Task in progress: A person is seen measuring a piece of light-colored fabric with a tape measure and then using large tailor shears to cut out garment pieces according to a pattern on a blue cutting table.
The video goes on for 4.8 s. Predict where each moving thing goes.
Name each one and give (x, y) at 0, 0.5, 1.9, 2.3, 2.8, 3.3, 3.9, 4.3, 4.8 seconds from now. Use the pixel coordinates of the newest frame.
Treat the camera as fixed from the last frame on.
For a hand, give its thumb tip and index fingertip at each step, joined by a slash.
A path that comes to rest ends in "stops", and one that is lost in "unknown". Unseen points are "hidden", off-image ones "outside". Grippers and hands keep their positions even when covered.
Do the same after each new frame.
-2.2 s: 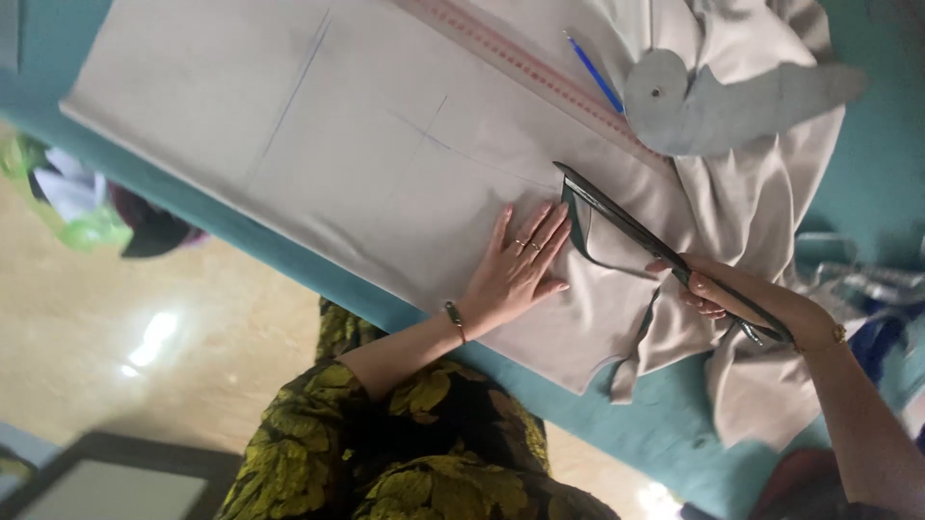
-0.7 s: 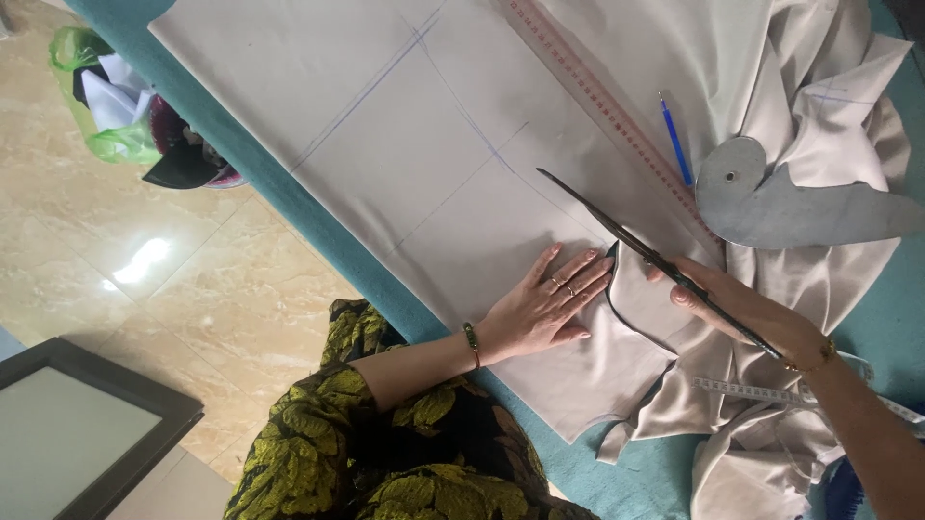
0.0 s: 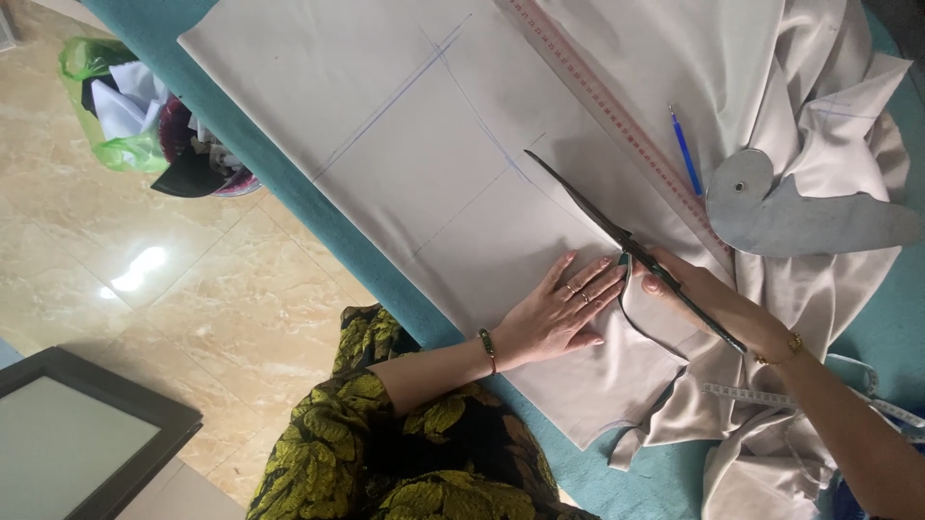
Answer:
large black tailor shears: (639, 254) (624, 250) (555, 195) (548, 186) (539, 178) (538, 171) (545, 180) (540, 178) (536, 190)
left hand: (605, 346)/(627, 281) (599, 356)/(628, 289) (571, 365)/(613, 321) (573, 365)/(611, 322) (574, 365)/(611, 323) (540, 328)/(572, 302) (452, 284)/(469, 237) (451, 282)/(469, 238) (424, 253)/(441, 208)
right hand: (649, 288)/(628, 244) (629, 280)/(616, 258) (548, 202)/(558, 224) (539, 193)/(551, 219) (527, 183)/(545, 214) (543, 183)/(526, 206) (547, 185)/(531, 212) (535, 181)/(547, 214) (526, 212)/(534, 226)

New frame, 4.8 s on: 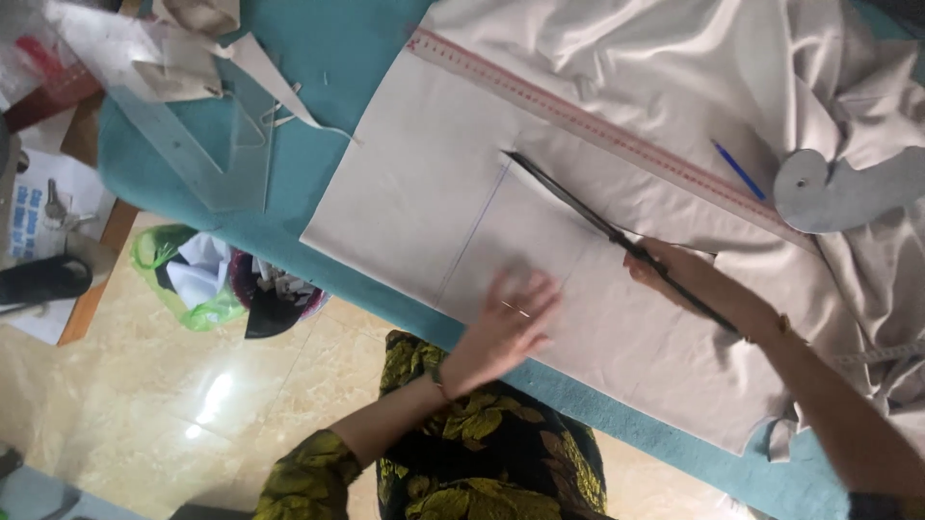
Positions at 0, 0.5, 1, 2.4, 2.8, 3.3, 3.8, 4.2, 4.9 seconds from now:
large black tailor shears: (624, 241) (623, 386) (459, 490) (391, 350) (393, 352) (408, 319) (424, 292) (431, 268) (440, 255)
left hand: (553, 329)/(561, 290) (530, 239)/(542, 184) (426, 225)/(429, 168) (378, 311)/(408, 285) stops
right hand: (627, 264)/(632, 270) (629, 435)/(595, 389) outside/(442, 478) (365, 378)/(397, 344) (374, 379)/(383, 355) (400, 333)/(386, 326) (416, 303)/(400, 305) (424, 277)/(404, 292) (431, 261)/(412, 281)

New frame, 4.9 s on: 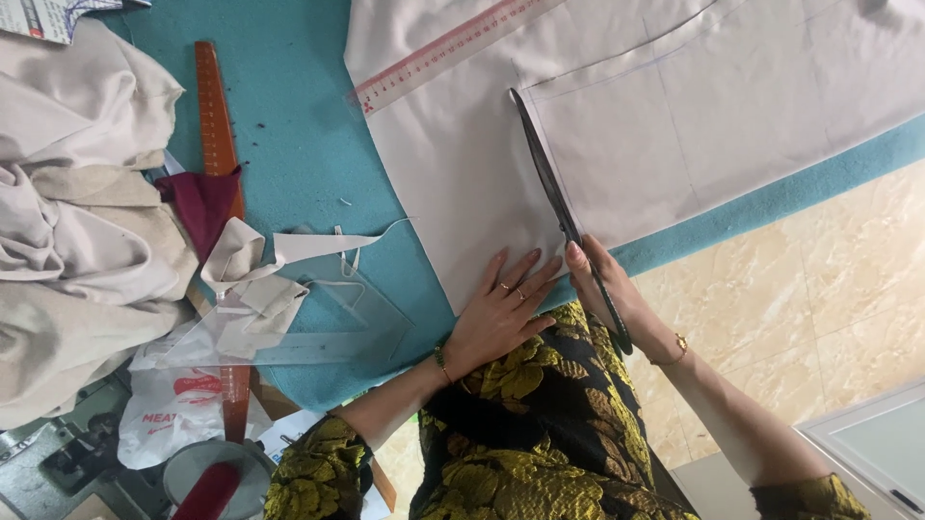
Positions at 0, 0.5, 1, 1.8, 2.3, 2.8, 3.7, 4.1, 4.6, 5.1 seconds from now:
large black tailor shears: (569, 231) (627, 243) (840, 314) outside outside outside outside stops
large sheet of pale satin fabric: (448, 116) (449, 121) outside outside outside outside outside outside outside outside
left hand: (564, 315)/(561, 274) (522, 285)/(495, 237) (628, 248)/(571, 203) (634, 220)/(622, 194) outside outside (577, 65)/(585, 60) outside outside (736, 9)/(751, 9)
right hand: (567, 242)/(565, 269) (640, 246)/(594, 263) (831, 325)/(753, 315) outside outside outside outside outside outside outside

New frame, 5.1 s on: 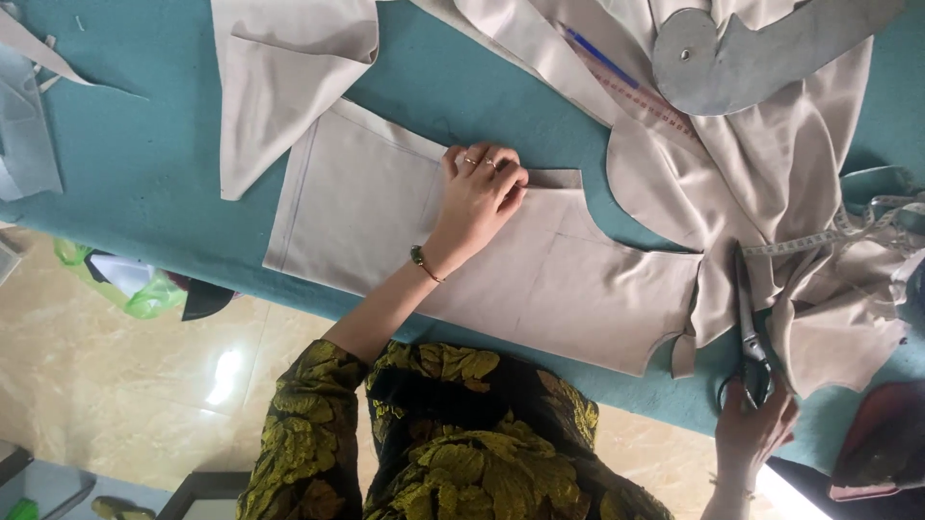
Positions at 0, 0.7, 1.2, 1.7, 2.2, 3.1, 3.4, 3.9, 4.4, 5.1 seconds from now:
large black tailor shears: (752, 341) (743, 359) (753, 386) (756, 266) (721, 207) (706, 209) (707, 207) (700, 194) (667, 286) (619, 291)
left hand: (515, 178)/(516, 185) (578, 243)/(561, 184) (619, 252)/(595, 205) (577, 199)/(574, 204) (577, 195)/(575, 211) (576, 194)/(579, 208) (576, 194)/(579, 209) (579, 193)/(572, 188) (521, 163)/(518, 170) (511, 174)/(509, 177)
right hand: (737, 382)/(776, 366) (738, 408)/(777, 376) (771, 382)/(735, 357) (804, 247)/(736, 228) (744, 213)/(699, 168) (729, 211)/(687, 173) (733, 209)/(695, 170) (720, 208)/(684, 163) (738, 280)/(670, 294) (686, 275)/(605, 283)

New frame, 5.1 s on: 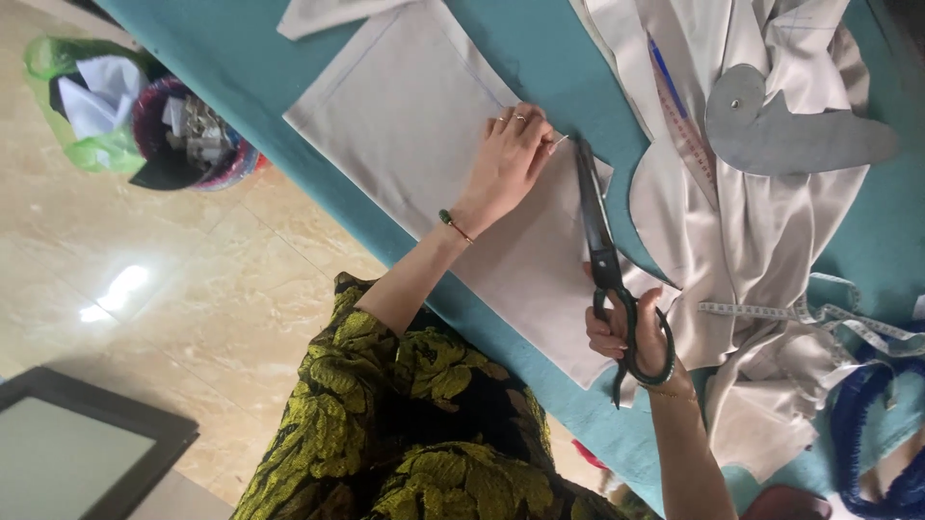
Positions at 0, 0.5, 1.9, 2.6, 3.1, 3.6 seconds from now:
large black tailor shears: (606, 272) (658, 290) (653, 181) (653, 166) stops
pale satin bodice panel: (477, 202) (481, 200) (487, 210) (500, 201) (504, 223) (504, 223)
left hand: (545, 139)/(543, 139) (458, 61)/(456, 59) (434, 72)/(434, 89) (483, 58)/(499, 49) (520, 170)/(552, 125) (527, 184)/(551, 134)
right hand: (664, 286)/(583, 280) (623, 297)/(667, 267) (627, 223)/(678, 183) (645, 201)/(686, 156) (647, 224)/(705, 196) (704, 389)/(749, 397)

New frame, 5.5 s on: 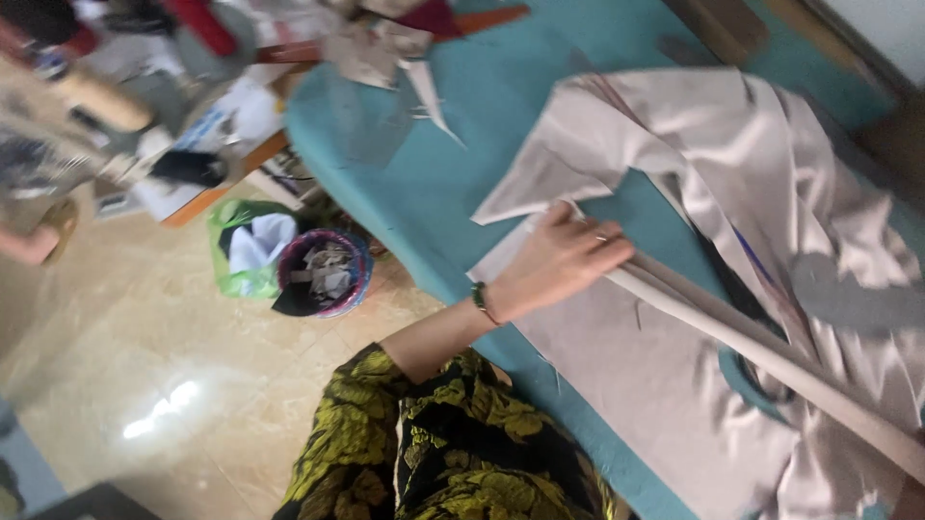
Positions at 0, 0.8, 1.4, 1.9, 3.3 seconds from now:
large sheet of pale satin fabric: (752, 209) (752, 209) (752, 209) (772, 243) (750, 238)
pale satin bodice panel: (766, 354) (622, 362) (625, 364) (608, 361) (606, 350)
left hand: (625, 250)/(624, 249) (499, 281)/(524, 287) (569, 258)/(586, 236) (558, 173)/(563, 151) (555, 274)/(561, 257)

